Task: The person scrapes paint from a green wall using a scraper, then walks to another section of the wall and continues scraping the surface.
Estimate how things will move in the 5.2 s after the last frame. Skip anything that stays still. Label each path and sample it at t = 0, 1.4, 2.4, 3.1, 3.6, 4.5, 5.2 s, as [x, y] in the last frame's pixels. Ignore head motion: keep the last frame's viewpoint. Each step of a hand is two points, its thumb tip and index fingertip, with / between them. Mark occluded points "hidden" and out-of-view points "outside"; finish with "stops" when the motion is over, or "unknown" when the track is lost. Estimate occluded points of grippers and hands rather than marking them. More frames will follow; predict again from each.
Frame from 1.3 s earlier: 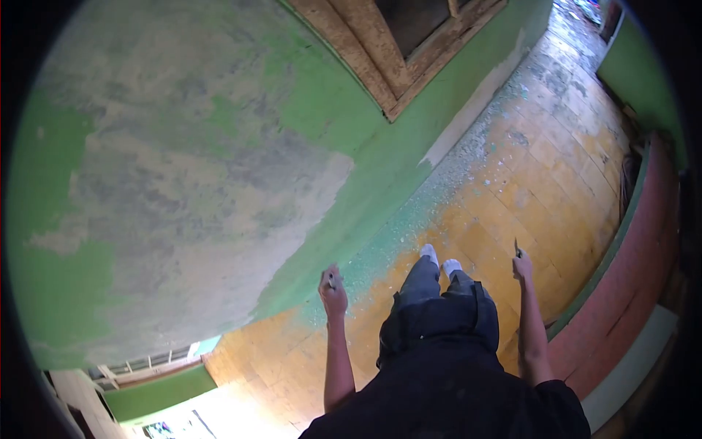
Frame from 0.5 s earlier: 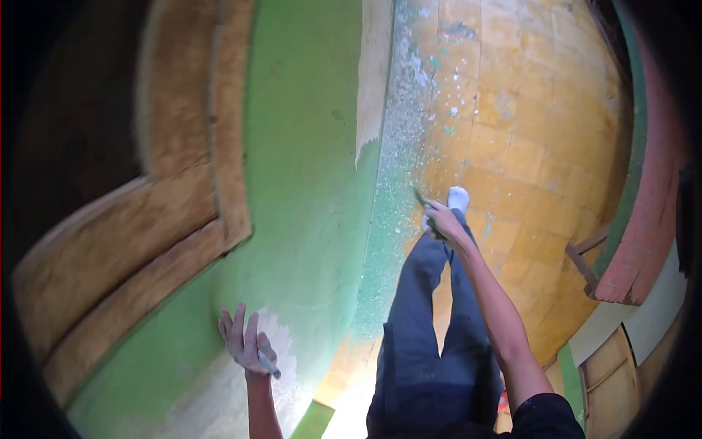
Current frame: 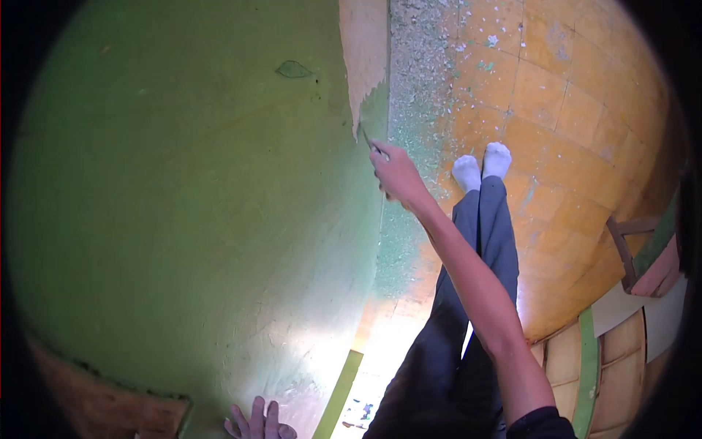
paint scraper with blue-gray handle: [376, 154] [388, 149] [380, 162] [385, 142] [390, 143] [388, 131] [388, 156]
left hand: [283, 428]/[272, 399] [294, 413]/[288, 384] [348, 261]/[348, 247] [345, 259]/[347, 249] [340, 258]/[346, 248] [350, 258]/[350, 246] [355, 258]/[352, 248]
right hand: [372, 158]/[369, 146] [386, 154]/[379, 141] [370, 147]/[364, 120] [379, 140]/[369, 114] [379, 137]/[368, 112] [379, 128]/[371, 107] [381, 138]/[372, 115]

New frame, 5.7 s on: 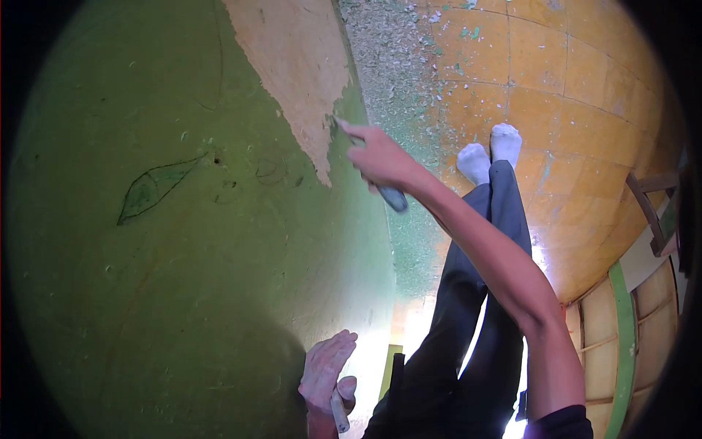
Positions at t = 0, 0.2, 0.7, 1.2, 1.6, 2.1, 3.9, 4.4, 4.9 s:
paint scraper with blue-gray handle: [371, 165] [373, 148] [376, 154] [372, 190] [375, 174] [375, 185] [371, 125] [379, 146] [371, 117]
right hand: [356, 151]/[341, 121] [357, 145]/[343, 117] [359, 145]/[343, 117] [352, 165]/[332, 126] [362, 164]/[338, 130] [361, 173]/[340, 138] [363, 120]/[349, 98] [368, 129]/[350, 106] [362, 112]/[349, 90]

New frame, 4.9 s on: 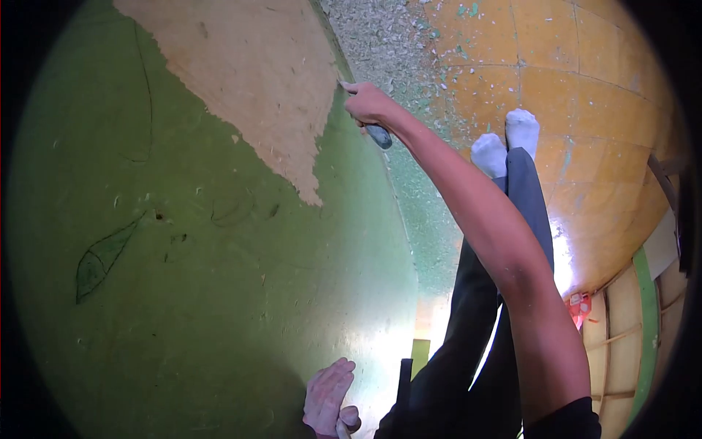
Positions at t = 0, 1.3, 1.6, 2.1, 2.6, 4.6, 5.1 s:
paint scraper with blue-gray handle: [365, 116] [379, 133] [376, 131] [366, 88] [377, 126] [376, 196] [380, 193]
right hand: [354, 112]/[339, 90] [360, 118]/[338, 92] [359, 113]/[337, 88] [350, 80]/[336, 63] [358, 115]/[342, 96] [359, 171]/[332, 136] [367, 178]/[338, 146]

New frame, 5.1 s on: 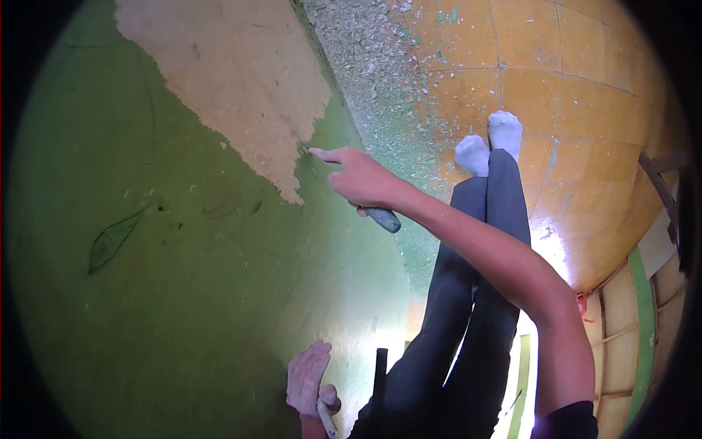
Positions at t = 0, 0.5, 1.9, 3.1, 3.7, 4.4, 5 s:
paint scraper with blue-gray handle: [354, 192] [373, 144] hidden hidden hidden [315, 109] [310, 105]
small gray rolled tube: hidden [334, 414] [415, 430] hidden hidden [313, 133] [302, 129]
right hand: [341, 179]/[317, 150] [365, 142]/[352, 120] unknown

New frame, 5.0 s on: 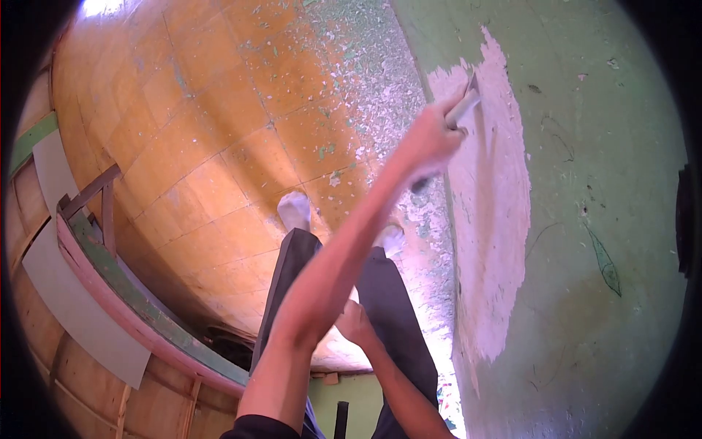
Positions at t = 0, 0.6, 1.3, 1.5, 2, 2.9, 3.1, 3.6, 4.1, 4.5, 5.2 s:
paint scraper with blue-gray handle: [448, 132] [448, 154] [443, 97] [451, 127] [449, 122] [450, 94] [456, 124] [451, 83] [455, 116] [444, 79] [446, 120]
small gray rolled tube: [461, 110] [464, 133] [455, 69] [467, 107] [465, 98] [467, 73] [475, 100] [469, 45] [471, 91] [458, 48] [462, 94]
left hand: [465, 137]/[467, 98] [469, 152]/[473, 109] [462, 103]/[458, 75] [464, 127]/[468, 95] [460, 123]/[468, 82] [463, 98]/[467, 52] [464, 109]/[476, 65] [462, 76]/[465, 45] [463, 118]/[477, 74] [449, 91]/[454, 50] [452, 115]/[464, 73]

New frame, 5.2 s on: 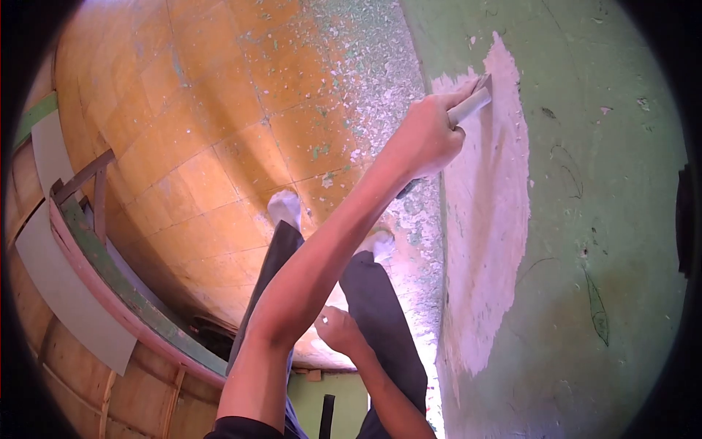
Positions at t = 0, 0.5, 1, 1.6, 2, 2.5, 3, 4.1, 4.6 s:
paint scraper with blue-gray handle: [448, 134] [452, 153] [448, 123] [451, 117] [455, 108] [468, 136] [486, 99] [464, 86] [459, 130]
small gray rolled tube: [467, 108] [470, 124] [467, 92] [469, 101] [470, 74] [481, 123] [502, 90] [476, 65] [474, 118]
left hand: [454, 129]/[472, 85] [464, 143]/[475, 106] [459, 120]/[469, 75] [455, 127]/[474, 80] [460, 116]/[475, 74] [462, 129]/[490, 85] [481, 127]/[503, 62] [473, 97]/[473, 70] [456, 131]/[480, 96]
right hand: [319, 317]/[314, 299] [320, 316]/[315, 294] [317, 320]/[314, 300] [469, 303]/[473, 266] [462, 319]/[464, 280] [460, 317]/[463, 281] [457, 317]/[457, 282] [456, 314]/[455, 284] [448, 319]/[446, 290]

